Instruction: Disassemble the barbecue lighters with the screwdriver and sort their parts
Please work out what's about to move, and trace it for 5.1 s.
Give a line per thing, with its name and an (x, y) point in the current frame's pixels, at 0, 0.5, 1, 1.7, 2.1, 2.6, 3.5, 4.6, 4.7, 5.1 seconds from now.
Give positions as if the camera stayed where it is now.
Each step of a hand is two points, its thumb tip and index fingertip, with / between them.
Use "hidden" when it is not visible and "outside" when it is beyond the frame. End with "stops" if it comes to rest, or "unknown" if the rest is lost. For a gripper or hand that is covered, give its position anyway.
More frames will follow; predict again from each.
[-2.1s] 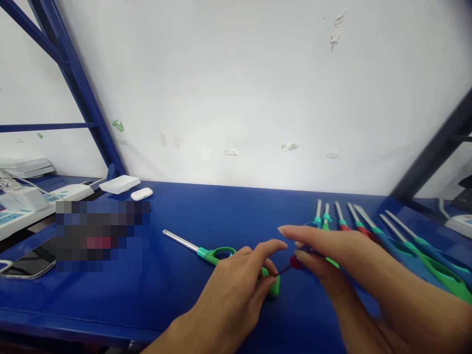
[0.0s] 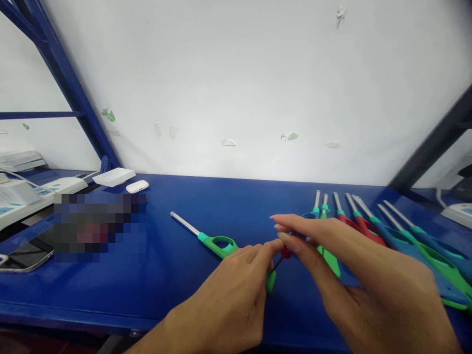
green barbecue lighter: (225, 249) (223, 249) (221, 250) (218, 252) (215, 254) (216, 253) (217, 251) stops
left hand: (264, 279)/(290, 252) (271, 272)/(278, 279) (270, 269)/(278, 279) (270, 265)/(279, 280) (270, 265)/(277, 282) (268, 263)/(281, 276) (268, 264)/(280, 280) (272, 264)/(281, 277) (271, 263)/(280, 280) (272, 265)/(285, 273)
right hand: (292, 238)/(277, 223) (295, 234)/(287, 231) (287, 231)/(278, 228) (291, 237)/(277, 223) (283, 244)/(266, 234) (283, 228)/(274, 216) (284, 236)/(274, 227) (277, 242)/(279, 234) (287, 248)/(267, 219) (277, 235)/(290, 237)

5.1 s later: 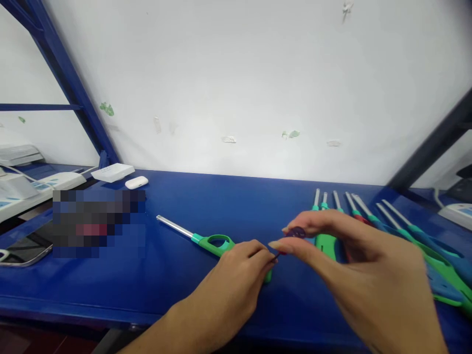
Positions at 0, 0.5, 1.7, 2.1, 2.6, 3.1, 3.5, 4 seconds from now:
green barbecue lighter: (218, 245) (221, 243) (235, 252) (244, 213) (257, 211) stops
small screwdriver with red and clear handle: (288, 241) hidden (286, 221) (268, 222) (273, 205) stops
light blue barbecue lighter: (312, 234) (312, 234) (312, 234) (312, 234) (312, 234) (296, 223) (285, 214) (285, 206)
green barbecue lighter: (326, 245) (326, 245) (326, 245) (326, 245) (326, 245) (310, 236) (299, 230) (300, 226)
red barbecue lighter: (349, 232) (349, 232) (349, 232) (349, 232) (349, 232) (329, 228) (315, 225) (315, 226)
red barbecue lighter: (363, 220) (363, 220) (363, 220) (363, 220) (363, 220) (341, 225) (329, 227) (329, 227)
blue barbecue lighter: (406, 246) (406, 246) (406, 246) (406, 246) (406, 246) (376, 237) (356, 231) (341, 211)
green barbecue lighter: (429, 255) (429, 255) (429, 255) (429, 255) (429, 255) (394, 242) (374, 235) hidden
green barbecue lighter: hidden hidden hidden (470, 296) (470, 296) (417, 278) (385, 266) hidden
blue barbecue lighter: (441, 249) (441, 249) (441, 249) (441, 249) (441, 249) (405, 232) (385, 222) (367, 209)
left hand: (271, 261)/(284, 270) (273, 265)/(281, 277) (237, 258)/(247, 239) (241, 257)/(253, 229) (261, 274)/(274, 243) (261, 269)/(270, 238) (261, 268)/(268, 233) (258, 267)/(267, 233)
right hand: (278, 232)/(291, 234) (291, 238)/(280, 234) (303, 209)/(308, 214) (287, 225)/(281, 224) unknown

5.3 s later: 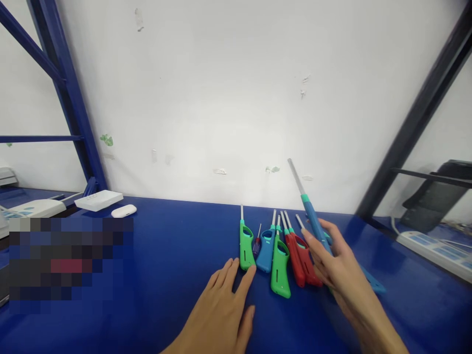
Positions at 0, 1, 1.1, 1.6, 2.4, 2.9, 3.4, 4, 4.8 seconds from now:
blue barbecue lighter: hidden (247, 261) (245, 261) (224, 255) (224, 255) (225, 254) (224, 252) (225, 252) (211, 249)
left hand: (247, 307)/(255, 268) (271, 334)/(243, 239) (265, 325)/(242, 239) (233, 266)/(230, 247) (233, 272)/(231, 251) (235, 269)/(231, 256) (231, 274)/(229, 262) (233, 272)/(232, 253) (205, 262)/(211, 239)

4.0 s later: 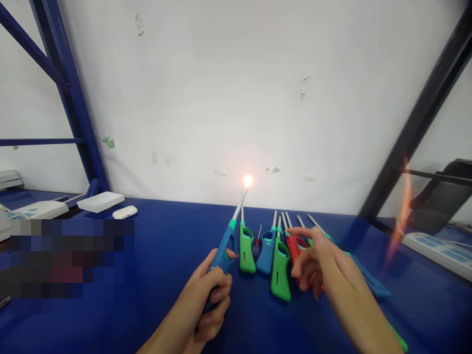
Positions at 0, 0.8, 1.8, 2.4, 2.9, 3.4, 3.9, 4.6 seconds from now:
small screwdriver with red and clear handle: (258, 243) (258, 243) (258, 243) (258, 243) (257, 244) (263, 245) (232, 276) (283, 264)
blue barbecue lighter: (223, 254) (210, 251) (229, 256) stops
blue barbecue lighter: (361, 271) hidden (261, 228) (187, 234) (179, 257) (171, 264) (192, 287) (226, 303)
left hand: (231, 274)/(231, 255) (204, 264)/(210, 240) (231, 258)/(231, 239) (199, 238)/(199, 244) (181, 263)/(184, 250) (157, 281)/(164, 269) (179, 274)/(203, 260) (224, 325)/(228, 299)

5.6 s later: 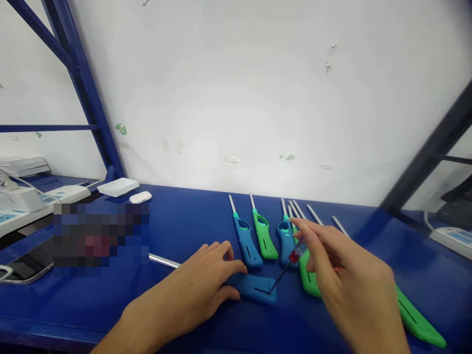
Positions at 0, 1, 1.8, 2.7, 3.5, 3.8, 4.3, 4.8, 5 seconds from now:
small screwdriver with red and clear handle: (294, 257) (300, 253) (282, 260) (284, 255) (277, 254) (281, 259) (277, 256) (284, 251) (280, 255)
blue barbecue lighter: (240, 285) (240, 285) (241, 285) (241, 286) (240, 285) (240, 286) (240, 282) (249, 283) (248, 285)
left hand: (234, 293)/(249, 277) (236, 293)/(248, 279) (234, 292)/(249, 277) (235, 291)/(251, 274) (240, 294)/(252, 275) (239, 295)/(252, 277) (250, 298)/(249, 272) (256, 298)/(264, 276) (245, 291)/(262, 279)
right hand: (306, 231)/(293, 223) (313, 232)/(300, 226) (285, 246)/(272, 243) (277, 248)/(272, 241) (279, 251)/(273, 237) (278, 251)/(277, 247) (278, 253)/(269, 245) (283, 245)/(280, 242) (284, 247)/(275, 231)

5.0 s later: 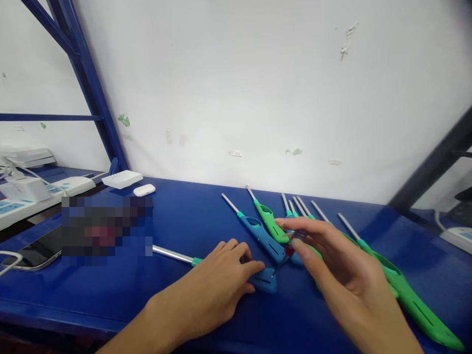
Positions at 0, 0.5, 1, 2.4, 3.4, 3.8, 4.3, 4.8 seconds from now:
small screwdriver with red and clear handle: (289, 251) (288, 256) (286, 249) (347, 299) (330, 282) (316, 274) (313, 255) (343, 240)
blue barbecue lighter: (252, 278) (251, 278) (251, 278) (250, 281) (244, 287) (243, 295) (246, 289) (257, 284)
left hand: (249, 285)/(267, 273) (247, 288)/(261, 277) (248, 287)/(264, 274) (244, 286)/(263, 274) (239, 295)/(251, 302) (234, 307)/(257, 323) (236, 292)/(251, 304) (246, 286)/(275, 279)
right hand: (292, 242)/(283, 226) (280, 256)/(292, 260) (292, 239)/(278, 226) (273, 263)/(271, 273) (270, 290)/(269, 305) (273, 314)/(269, 314) (269, 295)/(272, 300) (330, 231)/(333, 219)

